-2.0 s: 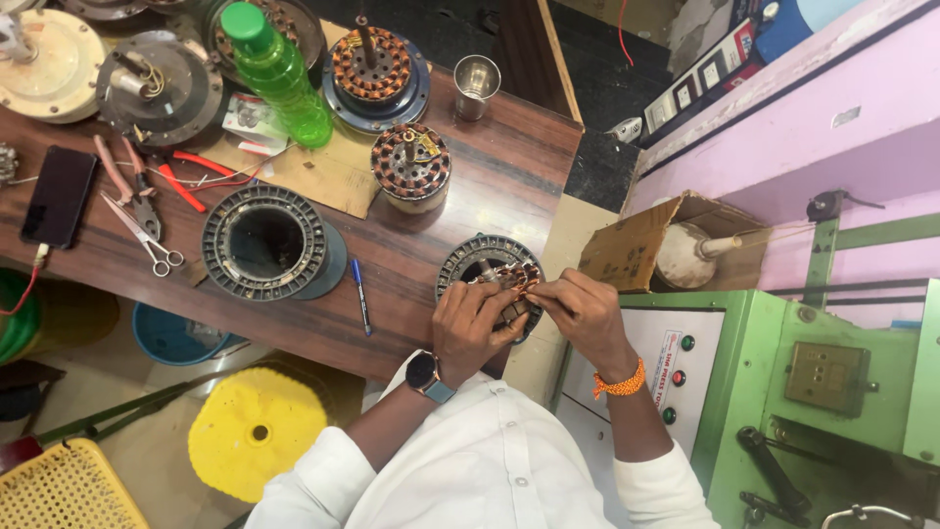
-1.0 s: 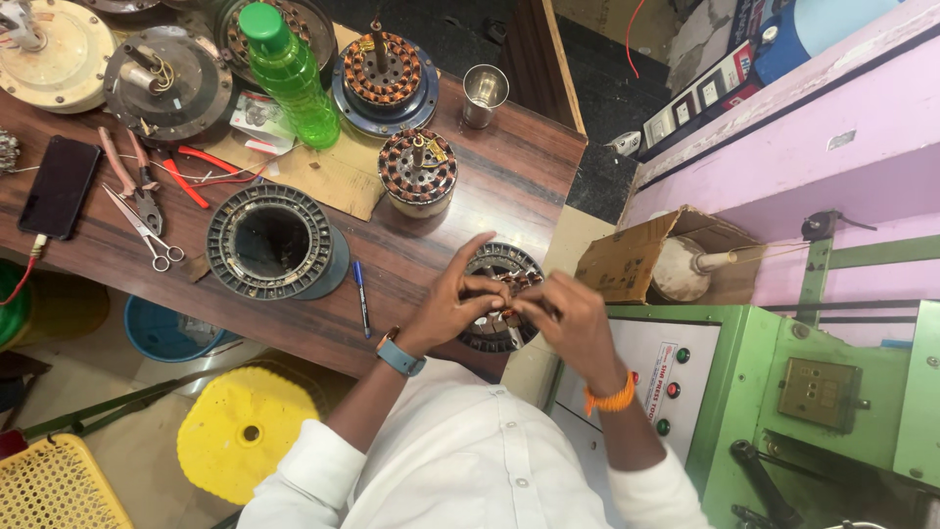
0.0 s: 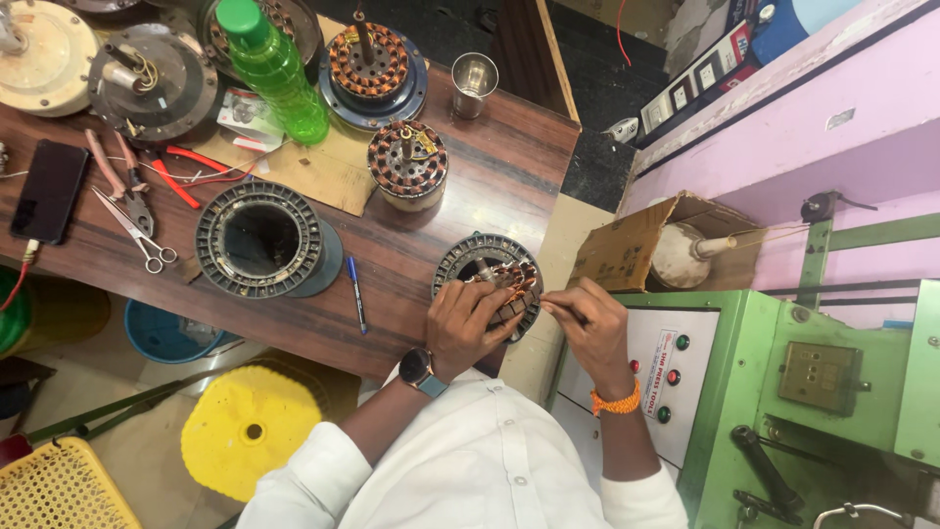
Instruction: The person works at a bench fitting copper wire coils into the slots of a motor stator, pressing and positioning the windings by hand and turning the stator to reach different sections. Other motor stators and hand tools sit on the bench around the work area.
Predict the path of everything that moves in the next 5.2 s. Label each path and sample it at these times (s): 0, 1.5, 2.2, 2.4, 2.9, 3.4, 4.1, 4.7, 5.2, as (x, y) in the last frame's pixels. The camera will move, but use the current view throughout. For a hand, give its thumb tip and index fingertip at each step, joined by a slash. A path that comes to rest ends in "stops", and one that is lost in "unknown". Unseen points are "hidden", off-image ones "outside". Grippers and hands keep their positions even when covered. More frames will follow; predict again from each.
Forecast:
thin copper wire strand: (538, 300) (511, 329) (515, 292) (515, 293) (512, 288) (493, 273) (505, 326) (547, 305) (516, 285)
left hand: (517, 311)/(505, 288) (498, 318)/(502, 274) (519, 311)/(505, 291) (518, 310)/(503, 293) (521, 304)/(503, 294) (498, 284)/(464, 224) (490, 300)/(486, 238) (521, 312)/(510, 287) (518, 314)/(503, 293)
right hand: (544, 303)/(548, 296) (518, 331)/(516, 332) (524, 291)/(529, 284) (523, 294)/(530, 288) (520, 289)/(530, 283) (497, 274)/(509, 265) (510, 331)/(517, 333) (561, 315)/(563, 307) (522, 288)/(526, 279)

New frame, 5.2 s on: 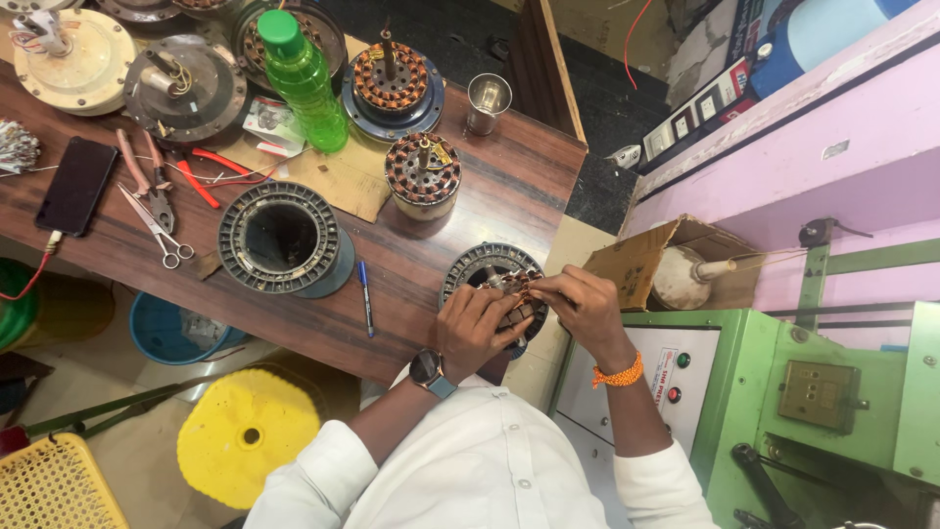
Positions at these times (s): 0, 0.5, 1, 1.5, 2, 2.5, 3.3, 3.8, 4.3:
thin copper wire strand: (526, 288) (505, 274) (502, 276) (510, 327) (549, 329) (536, 291) (511, 280) (519, 306) (509, 331)
left hand: (526, 317)/(513, 295) (516, 311)/(497, 271) (515, 298)/(497, 230) (499, 302)/(503, 258) (529, 324)/(523, 286) (526, 317)/(512, 295) (514, 295)/(483, 234) (503, 298)/(496, 237) (500, 303)/(512, 273)
right hand: (532, 291)/(536, 282) (514, 278)/(515, 270) (507, 277)/(521, 272) (513, 330)/(523, 331) (555, 334)/(551, 332) (543, 294)/(546, 285) (514, 282)/(532, 275) (521, 309)/(534, 306) (514, 335)/(515, 332)

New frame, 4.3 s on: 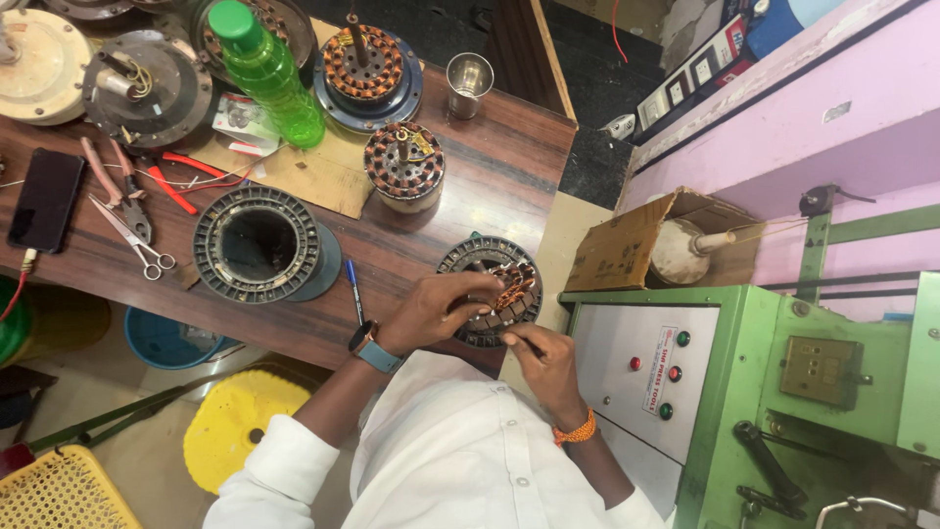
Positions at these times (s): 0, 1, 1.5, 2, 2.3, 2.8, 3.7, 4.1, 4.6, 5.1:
thin copper wire strand: (501, 332) (516, 289) (502, 270) (501, 272) (505, 288) (521, 328) (529, 298) (517, 279) (501, 297) (509, 334)
left hand: (488, 308)/(499, 276) (519, 316)/(508, 293) (513, 318)/(484, 275) (514, 287)/(468, 220) (503, 298)/(489, 226) (503, 307)/(510, 268) (523, 315)/(511, 294) (526, 321)/(511, 288) (505, 309)/(494, 234) (493, 312)/(498, 279)
right hand: (506, 336)/(507, 333) (520, 289)/(530, 282) (508, 270)/(513, 263) (507, 272)/(510, 266) (506, 290)/(514, 284) (526, 328)/(524, 331) (532, 297)/(541, 290) (521, 292)/(528, 278) (502, 306)/(511, 293) (513, 335)/(515, 335)

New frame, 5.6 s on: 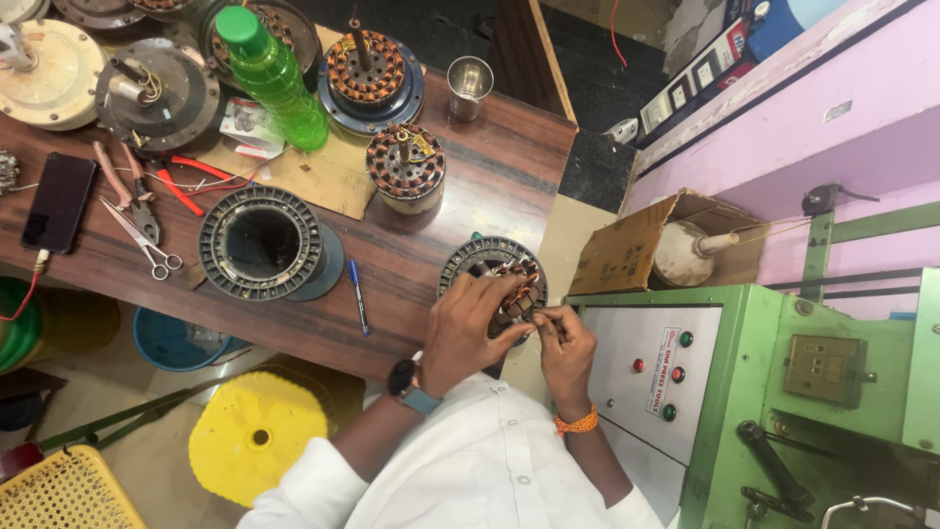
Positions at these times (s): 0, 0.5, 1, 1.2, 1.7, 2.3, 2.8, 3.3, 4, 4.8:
thin copper wire strand: (533, 314) (541, 296) (514, 283) (509, 280) (511, 276) (505, 332) (505, 329) (531, 318) (532, 292) (507, 277)
left hand: (530, 329)/(517, 281) (529, 312)/(517, 294) (527, 312)/(500, 270) (507, 289)/(478, 225) (513, 293)/(488, 222) (499, 311)/(502, 276) (483, 309)/(486, 299) (526, 327)/(511, 287) (523, 316)/(510, 292) (515, 295)/(488, 221)
right hand: (537, 313)/(539, 316) (544, 296)/(556, 292) (519, 287)/(534, 279) (513, 284)/(527, 275) (510, 278)/(528, 270) (506, 332)/(513, 333) (506, 329)/(511, 330) (535, 318)/(532, 317) (534, 293)/(544, 288) (509, 280)/(522, 272)

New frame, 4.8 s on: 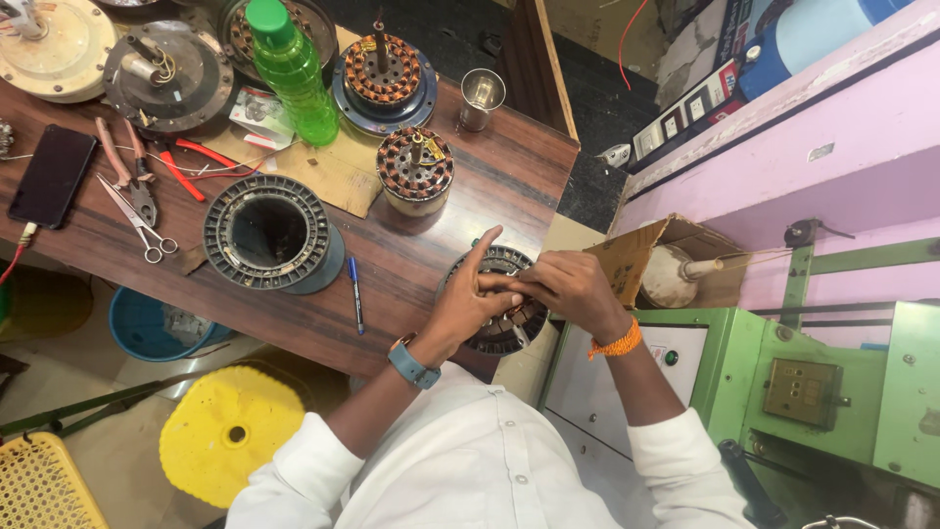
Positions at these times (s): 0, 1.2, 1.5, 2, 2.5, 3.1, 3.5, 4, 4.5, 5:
motor stator with partly wound copper coils: (505, 306) (521, 295) (522, 295) (521, 295) (512, 302) (515, 297) (517, 295) (524, 292) (519, 294) (513, 302)
thin copper wire strand: (513, 284) (550, 320) (552, 304) (543, 297) (514, 280) (513, 301) (518, 335) (549, 314) (538, 302) (518, 284)
left hand: (520, 301)/(497, 228) (535, 328)/(526, 292) (534, 325)/(520, 297) (537, 316)/(513, 305) (527, 312)/(508, 293) (506, 295)/(489, 235) (505, 312)/(501, 283) (541, 315)/(526, 292) (537, 313)/(524, 298) (518, 300)/(492, 235)
right hand: (515, 286)/(529, 279) (559, 323)/(561, 319) (558, 305)/(565, 300) (548, 300)/(556, 295) (526, 287)/(533, 277) (523, 307)/(534, 296) (520, 337)/(526, 342) (555, 315)/(563, 314) (540, 304)/(558, 301) (523, 290)/(534, 281)

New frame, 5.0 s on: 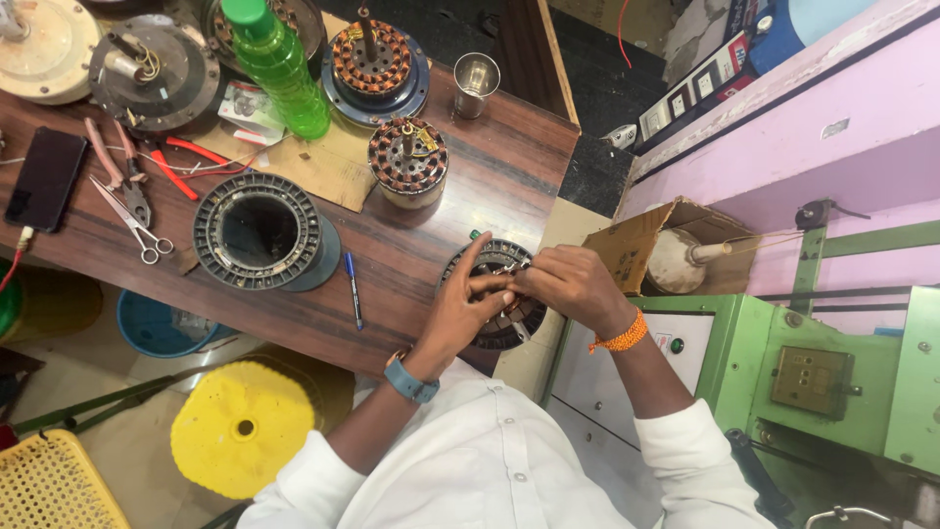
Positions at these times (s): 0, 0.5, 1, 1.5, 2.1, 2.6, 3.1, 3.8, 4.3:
thin copper wire strand: (511, 282) (509, 292) (506, 342) (511, 335) (544, 326) (542, 295) (521, 287) (513, 333) (518, 342)
left hand: (512, 298)/(485, 232) (505, 296)/(485, 232) (494, 313)/(495, 296) (493, 315)/(503, 308) (529, 336)/(519, 295) (529, 320)/(516, 298) (528, 320)/(508, 278) (502, 305)/(491, 251) (503, 311)/(496, 298)
right hand: (515, 289)/(526, 281) (516, 294)/(532, 286) (507, 342)/(516, 349) (511, 336)/(516, 343) (553, 329)/(550, 327) (545, 294)/(554, 292) (525, 292)/(540, 287) (515, 336)/(529, 333) (518, 344)/(526, 350)

